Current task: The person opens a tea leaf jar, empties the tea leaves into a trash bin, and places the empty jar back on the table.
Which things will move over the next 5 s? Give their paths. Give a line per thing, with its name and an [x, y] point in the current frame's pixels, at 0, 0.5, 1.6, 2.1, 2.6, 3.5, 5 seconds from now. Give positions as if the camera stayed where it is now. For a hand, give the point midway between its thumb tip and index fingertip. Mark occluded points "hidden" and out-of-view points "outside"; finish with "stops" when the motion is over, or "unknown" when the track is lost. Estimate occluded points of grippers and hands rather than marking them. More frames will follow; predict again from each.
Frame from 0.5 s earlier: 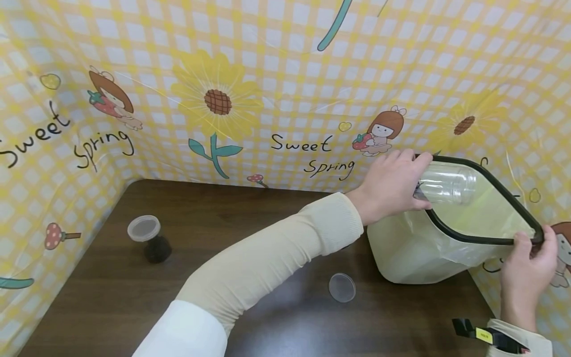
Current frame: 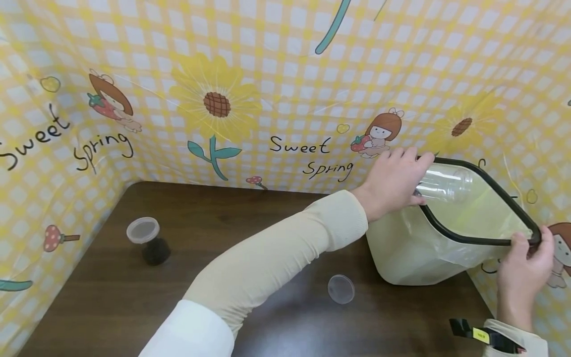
left hand: [415, 183] [412, 180] [417, 161] [418, 159] [420, 160] [423, 162] [428, 168]

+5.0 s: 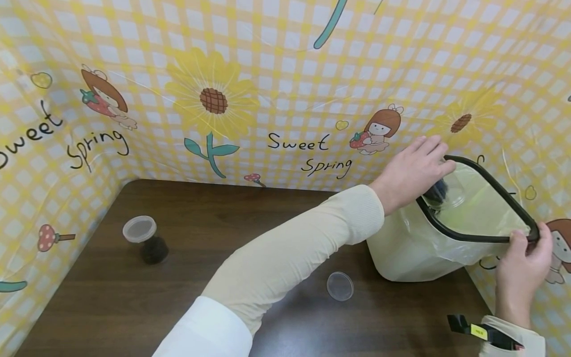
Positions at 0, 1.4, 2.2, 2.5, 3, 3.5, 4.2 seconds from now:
clear plastic tea jar: [441, 185] [444, 189] [442, 186] [441, 179] [435, 178] [433, 178] [432, 173]
left hand: [428, 164] [433, 166] [428, 163] [426, 153] [420, 152] stops

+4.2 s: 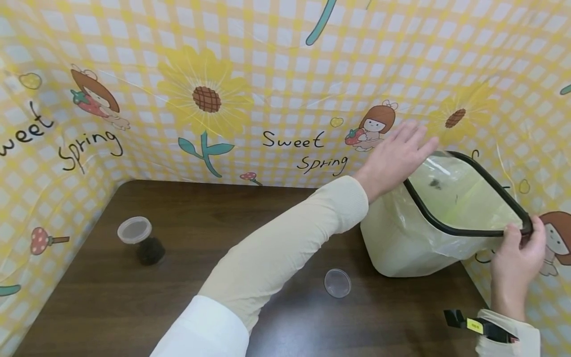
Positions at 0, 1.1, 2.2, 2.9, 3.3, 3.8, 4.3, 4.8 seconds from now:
clear plastic tea jar: [426, 169] [422, 166] [426, 163] [432, 161] [434, 159] [430, 155] [425, 148] [417, 145]
left hand: [410, 147] [402, 145] [406, 144] [406, 152] [408, 153] [404, 152] [401, 151] [398, 151]

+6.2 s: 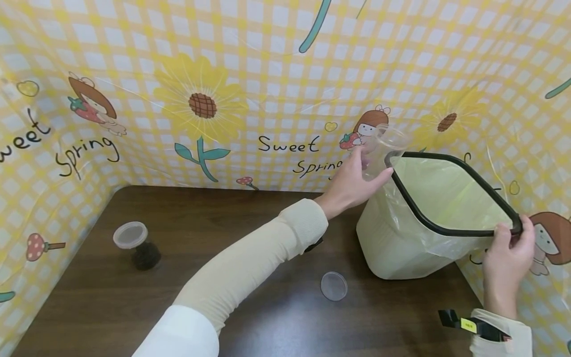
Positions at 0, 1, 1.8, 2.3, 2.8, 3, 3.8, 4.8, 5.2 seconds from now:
clear plastic tea jar: [381, 155] [361, 172] [352, 186] [345, 194] [333, 202] [328, 205] [319, 224] [310, 252] [307, 260]
left hand: [368, 159] [348, 179] [340, 193] [334, 201] [322, 208] [318, 212] [311, 233] [303, 259] [301, 268]

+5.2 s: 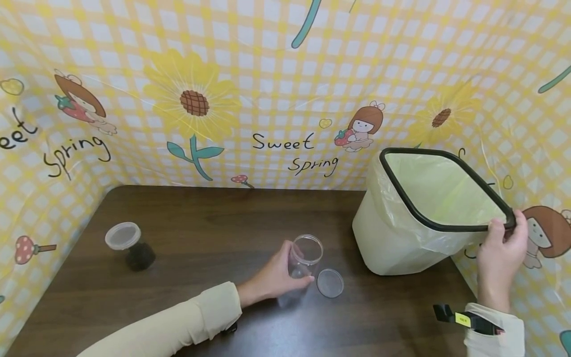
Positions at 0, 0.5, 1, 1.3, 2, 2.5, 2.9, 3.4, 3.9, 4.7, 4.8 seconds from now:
clear plastic tea jar: [303, 258] [305, 263] [306, 264] [308, 264] [310, 265] [312, 266] stops
left hand: [297, 266] [297, 271] [298, 271] [299, 271] [301, 272] [303, 272] [304, 272] [304, 273] [304, 269] [288, 263] [284, 263]

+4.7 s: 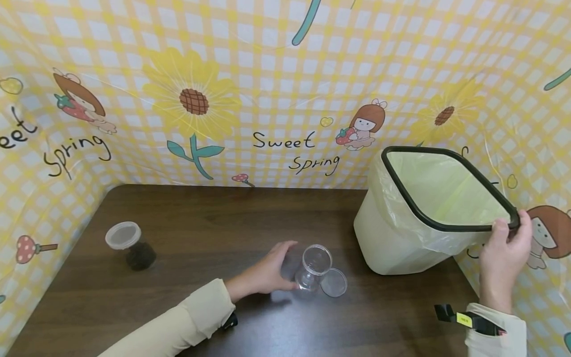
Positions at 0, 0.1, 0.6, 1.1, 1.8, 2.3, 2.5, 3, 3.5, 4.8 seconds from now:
left hand: [289, 263] [285, 262] [271, 254] [251, 236] [214, 219] [167, 207] [151, 207] [122, 209] [105, 212] [120, 234]

